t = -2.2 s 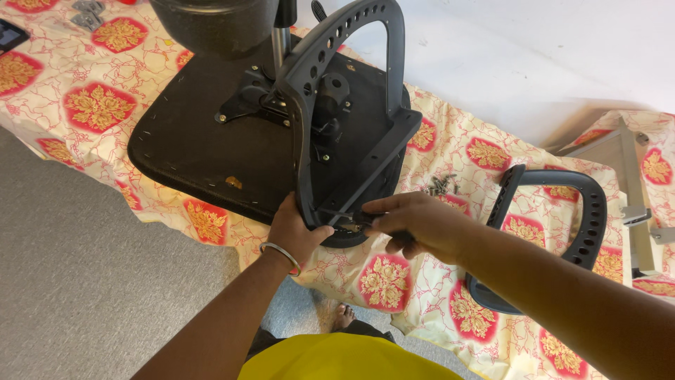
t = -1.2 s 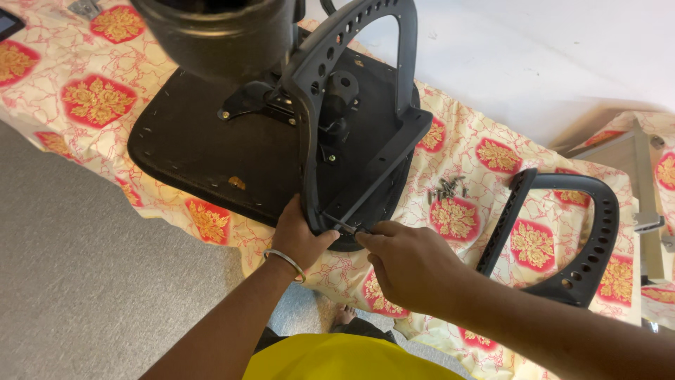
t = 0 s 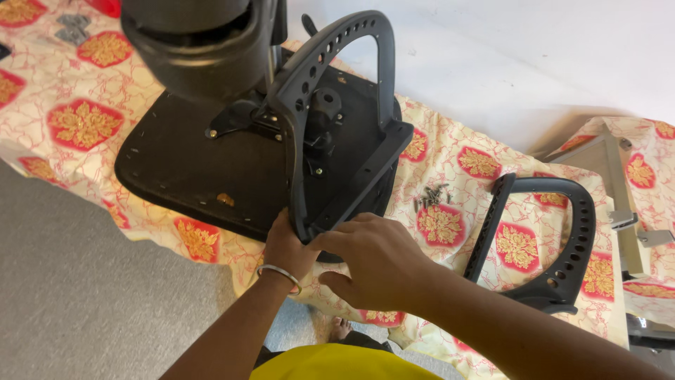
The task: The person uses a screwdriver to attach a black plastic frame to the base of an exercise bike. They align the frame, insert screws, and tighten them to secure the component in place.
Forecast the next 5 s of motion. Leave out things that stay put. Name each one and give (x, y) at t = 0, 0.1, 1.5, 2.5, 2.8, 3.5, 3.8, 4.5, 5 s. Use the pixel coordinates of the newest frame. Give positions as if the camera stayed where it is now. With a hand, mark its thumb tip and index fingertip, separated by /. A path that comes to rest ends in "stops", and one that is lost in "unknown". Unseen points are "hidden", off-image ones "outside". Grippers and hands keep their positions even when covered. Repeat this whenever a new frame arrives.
black-handled screwdriver: hidden hidden (332, 226) (324, 222) (319, 227) (322, 229) (319, 234) (332, 232) (347, 237)
left hand: (327, 232)/(305, 212) (326, 233)/(305, 211) (309, 206)/(297, 204) (305, 207)/(296, 203) (305, 207)/(298, 206) (305, 213)/(298, 205) (304, 214)/(298, 207) (308, 210)/(299, 207) (310, 205)/(302, 208)
right hand: (329, 280)/(315, 249) (322, 273)/(309, 237) (317, 248)/(310, 216) (310, 243)/(306, 210) (306, 248)/(303, 213) (344, 232)/(331, 234) (340, 234)/(324, 232) (363, 267)/(332, 226) (362, 240)/(350, 238)

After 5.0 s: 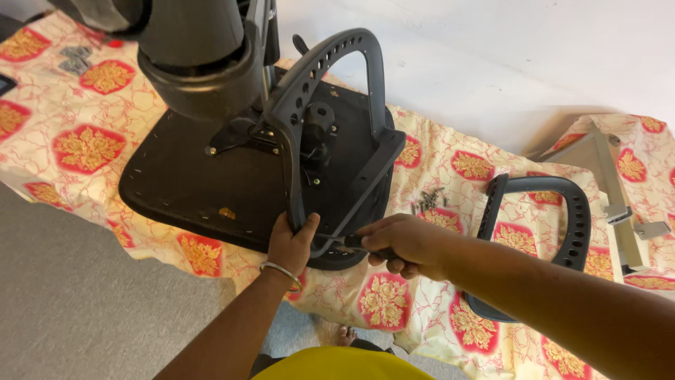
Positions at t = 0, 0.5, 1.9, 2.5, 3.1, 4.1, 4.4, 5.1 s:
black-handled screwdriver: (354, 242) (353, 251) (362, 247) (345, 255) (354, 248) (350, 249) (361, 246) (360, 244)
right hand: (369, 244)/(357, 242) (388, 288)/(357, 252) (374, 242)/(364, 231) (362, 288)/(339, 258) (389, 288)/(358, 245) (373, 274)/(354, 243) (379, 257)/(360, 242) (371, 247)/(358, 232)

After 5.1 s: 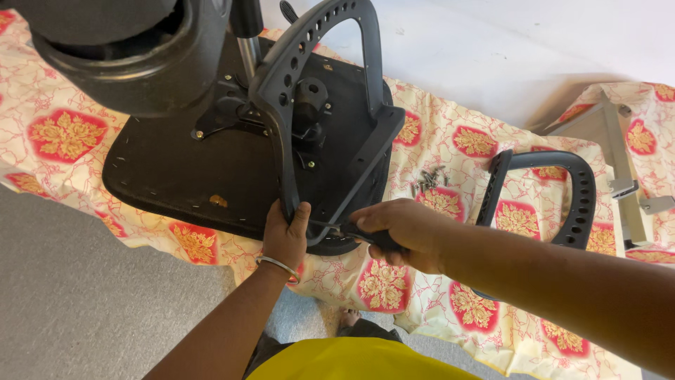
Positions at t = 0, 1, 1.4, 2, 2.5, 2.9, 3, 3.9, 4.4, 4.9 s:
black-handled screwdriver: (352, 230) (345, 235) (352, 230) (338, 237) (356, 239) (340, 239) (338, 240) (354, 244) (343, 210) (332, 215)
left hand: (309, 203)/(298, 201) (308, 203)/(299, 206) (306, 202)/(295, 201) (307, 201)/(299, 209) (307, 201)/(297, 202) (306, 201)/(297, 207) (306, 201)/(299, 208) (285, 164)/(286, 162) (283, 158)/(289, 167) (283, 158)/(289, 167)
right hand: (363, 234)/(350, 218) (375, 278)/(338, 241) (367, 243)/(356, 220) (367, 277)/(336, 256) (378, 249)/(364, 229) (371, 280)/(338, 261) (370, 285)/(335, 263) (369, 256)/(352, 236) (359, 241)/(347, 204) (348, 249)/(337, 211)

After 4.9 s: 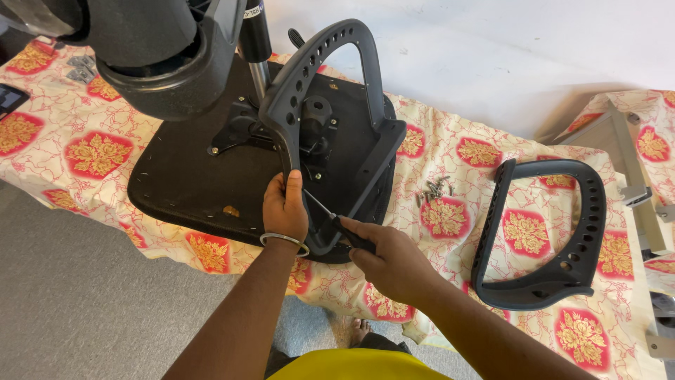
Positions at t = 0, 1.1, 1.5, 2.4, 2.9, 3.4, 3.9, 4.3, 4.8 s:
black-handled screwdriver: (342, 225) (335, 201) (339, 210) (334, 191) (338, 184) (334, 184) (326, 168) (322, 169) (319, 174)
right hand: (358, 257)/(346, 221) (358, 233)/(339, 213) (366, 244)/(343, 233) (356, 205)/(337, 189) (370, 197)/(348, 187) (345, 204)/(330, 181) (330, 193)/(318, 162) (325, 196)/(315, 164) (326, 198)/(313, 167)

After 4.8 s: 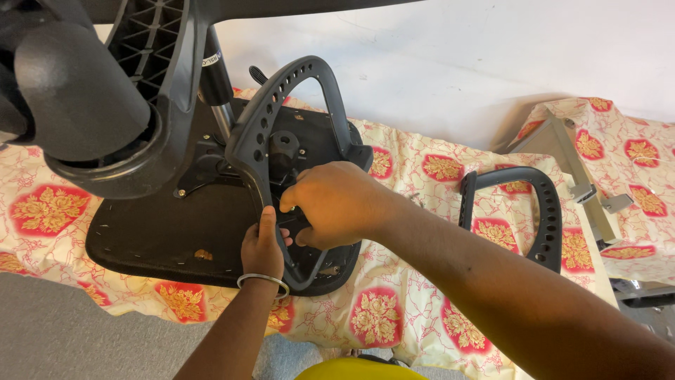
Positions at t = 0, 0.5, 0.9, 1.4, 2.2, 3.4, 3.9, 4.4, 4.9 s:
black-handled screwdriver: (298, 218) (323, 216) (323, 213) (316, 206) (316, 232) (326, 221) (316, 222) (331, 214) (324, 214)
right hand: (307, 243)/(291, 211) (326, 211)/(313, 197) (316, 211)/(311, 205) (321, 165)/(330, 182) (352, 248)/(320, 233) (335, 224)/(329, 217) (327, 231)/(310, 217) (345, 221)/(326, 203) (340, 219)/(323, 210)

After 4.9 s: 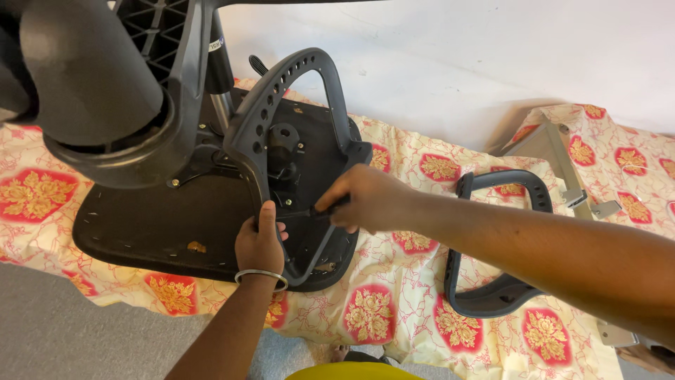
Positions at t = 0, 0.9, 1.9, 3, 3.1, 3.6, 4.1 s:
right hand: (339, 215)/(321, 206) (328, 219)/(316, 210) (324, 189)/(317, 172) (336, 214)/(324, 189) (335, 238)/(320, 222) (322, 227)/(321, 207) (314, 214)/(300, 185)

